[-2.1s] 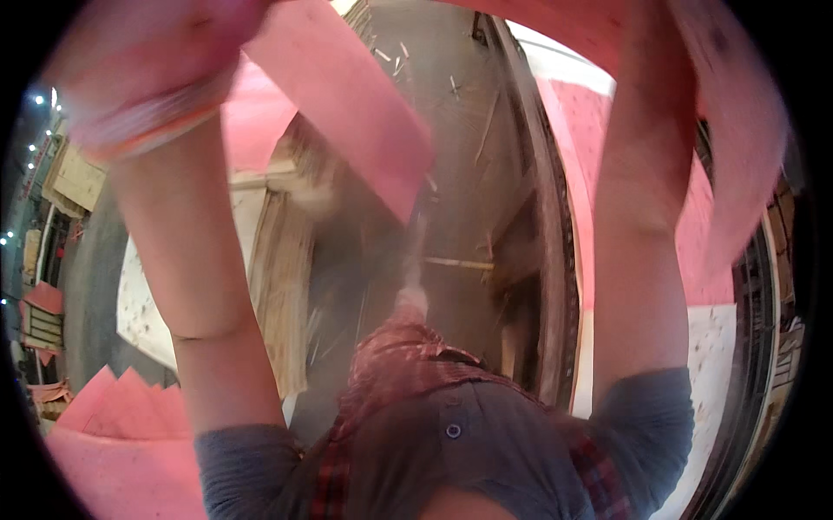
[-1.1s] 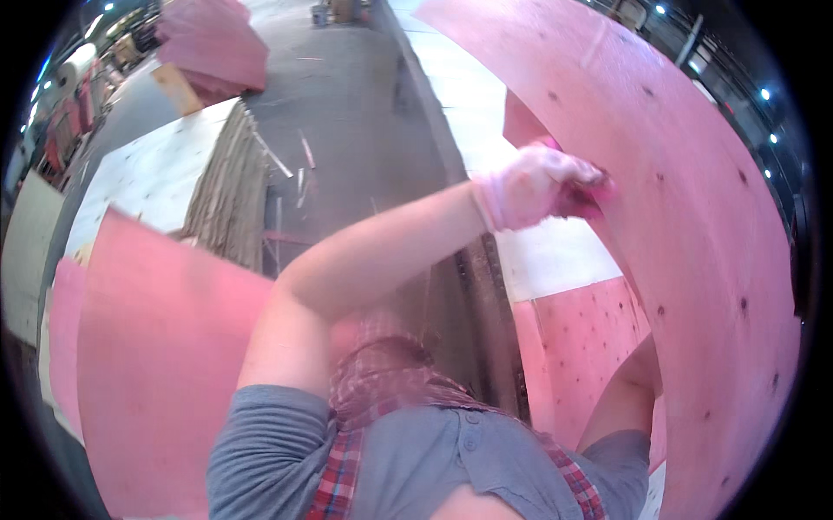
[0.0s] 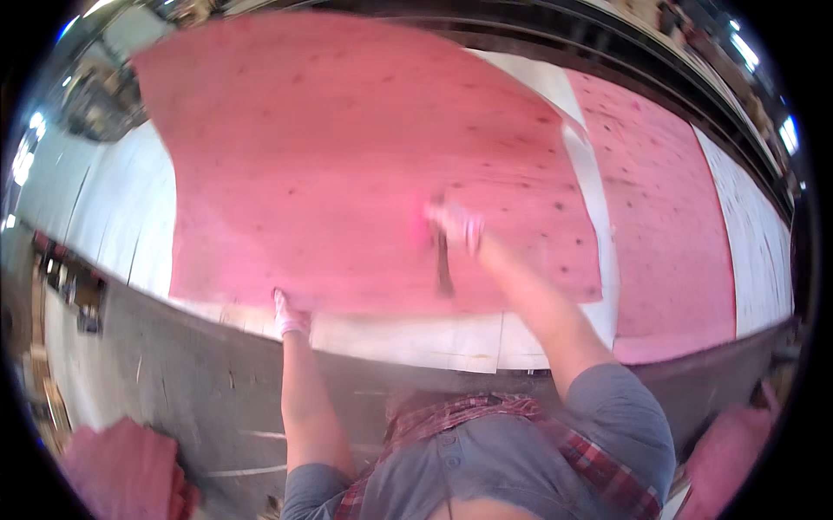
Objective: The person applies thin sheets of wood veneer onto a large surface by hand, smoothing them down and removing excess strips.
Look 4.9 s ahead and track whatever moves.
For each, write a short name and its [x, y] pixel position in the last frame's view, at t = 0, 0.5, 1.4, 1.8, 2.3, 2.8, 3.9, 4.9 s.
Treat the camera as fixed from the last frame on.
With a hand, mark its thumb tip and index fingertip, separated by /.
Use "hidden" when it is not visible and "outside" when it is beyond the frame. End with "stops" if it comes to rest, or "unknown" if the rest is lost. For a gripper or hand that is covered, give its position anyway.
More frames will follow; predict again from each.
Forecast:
pink veneer sheet with many dark knots: [371, 175] [409, 199] [473, 138] [449, 137] [456, 147] [451, 142] [417, 112] [417, 112]
flat metal veneer knife: [442, 260] [506, 324] [554, 234] [529, 222] [524, 222] [531, 236] [367, 326] [363, 324]
left hand: [279, 290]/[285, 285] [286, 287]/[294, 285] [344, 192]/[349, 190] [350, 185]/[352, 182] [346, 177]/[354, 177] [349, 174]/[356, 175] [304, 296]/[275, 280] [221, 269]/[203, 262]
right hand: [427, 213]/[428, 225] [543, 296]/[533, 292] [581, 226]/[584, 222] [553, 208]/[555, 204] [549, 199]/[540, 199] [548, 202]/[542, 206] [356, 284]/[351, 293] [370, 274]/[369, 282]

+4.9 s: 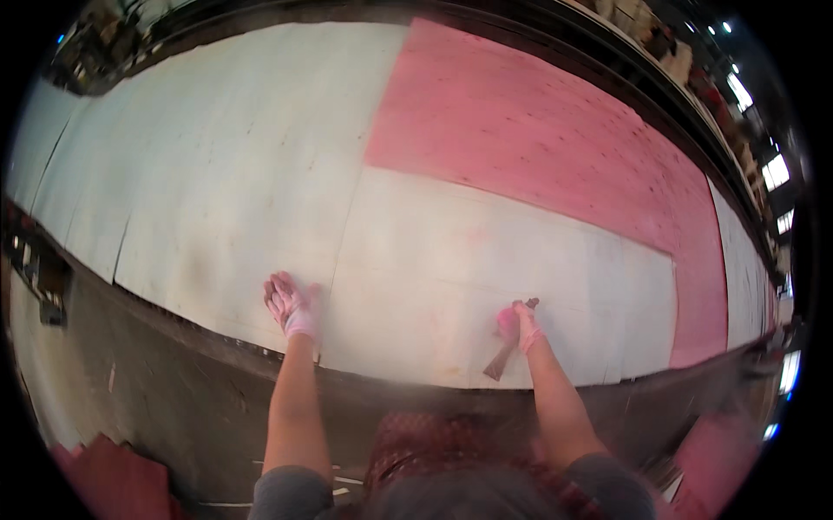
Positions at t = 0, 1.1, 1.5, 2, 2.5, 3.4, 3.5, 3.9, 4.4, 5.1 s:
pink veneer sheet with many dark knots: [521, 130] [514, 165] [487, 127] [559, 132] stops
smooth bright pink veneer sheet: [735, 280] [735, 280] [735, 280] [735, 280] [735, 280] outside outside outside [654, 487] [665, 438]
flat metal veneer knife: [505, 351] [411, 217] [397, 195] [429, 503] outside outside outside outside outside [659, 511]
left hand: [314, 288]/[280, 275] [337, 212]/[318, 193] [318, 194]/[293, 176] [287, 191]/[283, 172] [498, 417]/[494, 430] [589, 507]/[600, 488] [590, 508]/[609, 490] [600, 494]/[614, 483] [650, 499]/[655, 495] unknown
right hand: [517, 301]/[508, 307] [445, 180]/[438, 178] [417, 161]/[410, 161] [475, 490]/[473, 475] outside outside outside outside outside [706, 461]/[703, 459]

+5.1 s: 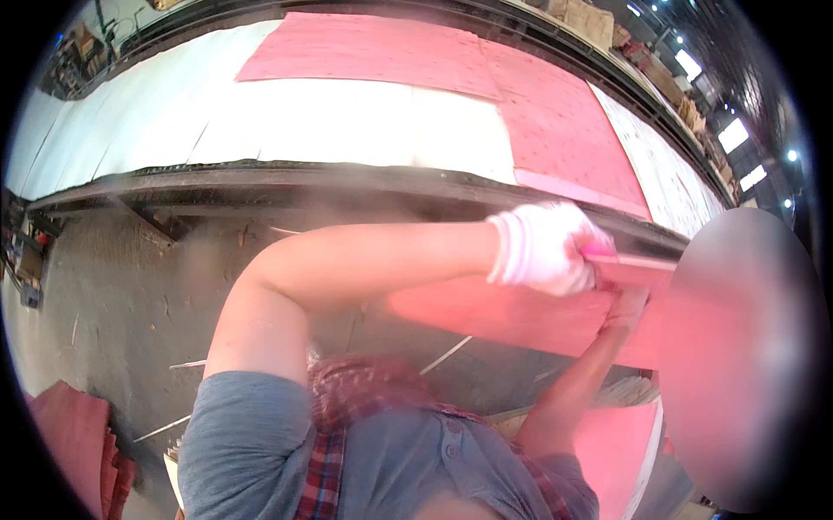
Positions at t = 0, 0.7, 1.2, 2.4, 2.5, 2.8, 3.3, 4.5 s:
smooth bright pink veneer sheet: [573, 312] [280, 108] [312, 175] [384, 151] [384, 153] [372, 151] [361, 155] [362, 155]
flat metal veneer knife: [434, 237] [274, 79] [477, 270] [532, 213] [532, 217] [529, 216] [532, 222] [514, 175]
left hand: [590, 270]/[595, 268] [187, 178]/[192, 171] [232, 246]/[212, 253] [357, 150]/[354, 146] [349, 152]/[346, 152] [303, 175]/[310, 188] [290, 187]/[300, 195] [296, 201]/[315, 209]
right hand: [608, 269]/[604, 273] [263, 85]/[269, 81] [475, 238]/[482, 240] [534, 185]/[537, 189] [534, 188]/[537, 191] [527, 190]/[530, 193] [529, 195]/[530, 197] [504, 176]/[517, 180]

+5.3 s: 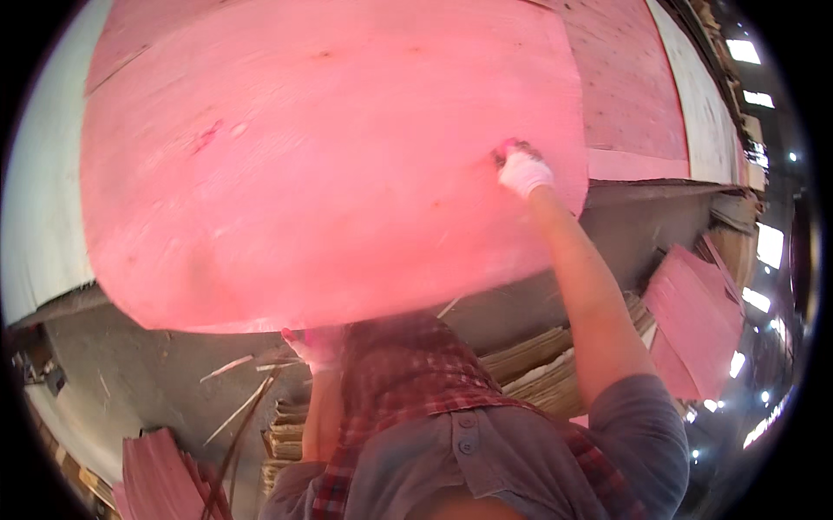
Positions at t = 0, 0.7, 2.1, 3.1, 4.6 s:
smooth bright pink veneer sheet: [332, 162] [337, 73] stops
long pink veneer strip: hidden [365, 186] [370, 151] [359, 226] [357, 116]
flat metal veneer knife: [514, 153] [595, 310] [487, 247] [499, 282] [570, 164]
left hand: [285, 323]/[306, 302] [170, 179]/[183, 159] [179, 171]/[198, 158] [187, 232]/[199, 209] [218, 104]/[222, 102]
right hand: [499, 159]/[513, 150] [579, 285]/[564, 280] [476, 241]/[473, 245] [479, 288]/[480, 287] [601, 142]/[588, 128]

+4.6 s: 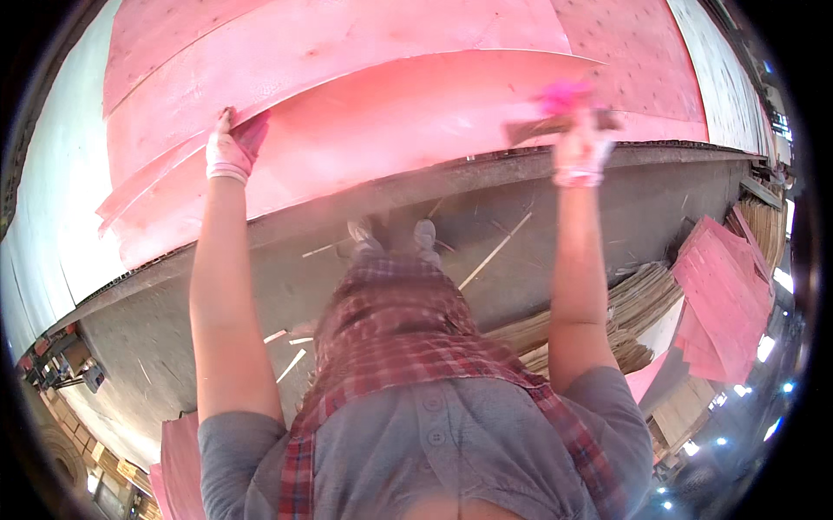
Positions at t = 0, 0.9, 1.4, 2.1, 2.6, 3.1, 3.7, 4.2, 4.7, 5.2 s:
long pink veneer strip: [351, 104] [377, 142] [362, 201] [343, 297] [341, 338] outside outside [335, 485] [313, 488] [319, 490]
flat metal veneer knife: [547, 127] [557, 165] [475, 244] [470, 328] [459, 412] [182, 501] outside [217, 491] [183, 451] [158, 421]
left hand: [230, 109]/[234, 106] [226, 190]/[230, 177] [218, 263]/[224, 239] [307, 361]/[314, 353] [264, 405]/[288, 385] [252, 457]/[246, 436] [267, 504]/[266, 501] [303, 482]/[304, 481] [249, 477]/[252, 472] [236, 489]/[241, 483]
right hand: [574, 103]/[562, 90] [610, 141]/[589, 135] [533, 229]/[535, 213] [520, 359]/[520, 349] [450, 412]/[461, 408] [184, 505]/[176, 499] outside [271, 498]/[274, 493] [186, 462]/[191, 457] [162, 427]/[163, 421]

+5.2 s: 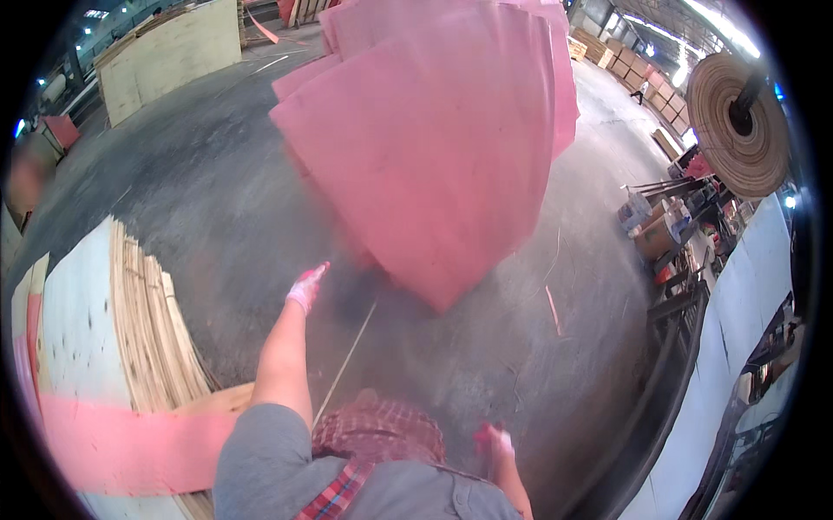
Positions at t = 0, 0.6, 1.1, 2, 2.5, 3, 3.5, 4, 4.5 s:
salmon-pink veneer sheet with few knots: [423, 156] [425, 136] [450, 114] [678, 317] hidden hidden hidden hidden hidden
flat metal veneer knife: [492, 442] [535, 354] [499, 402] [423, 479] outside outside hidden hidden hidden
left hand: [322, 266]/[320, 269] [347, 213]/[335, 219] [377, 236]/[372, 236] [669, 362]/[688, 355] unknown
right hand: [488, 425]/[483, 429] [529, 346]/[527, 353] [483, 380]/[480, 394] [432, 476]/[423, 474] outside unknown

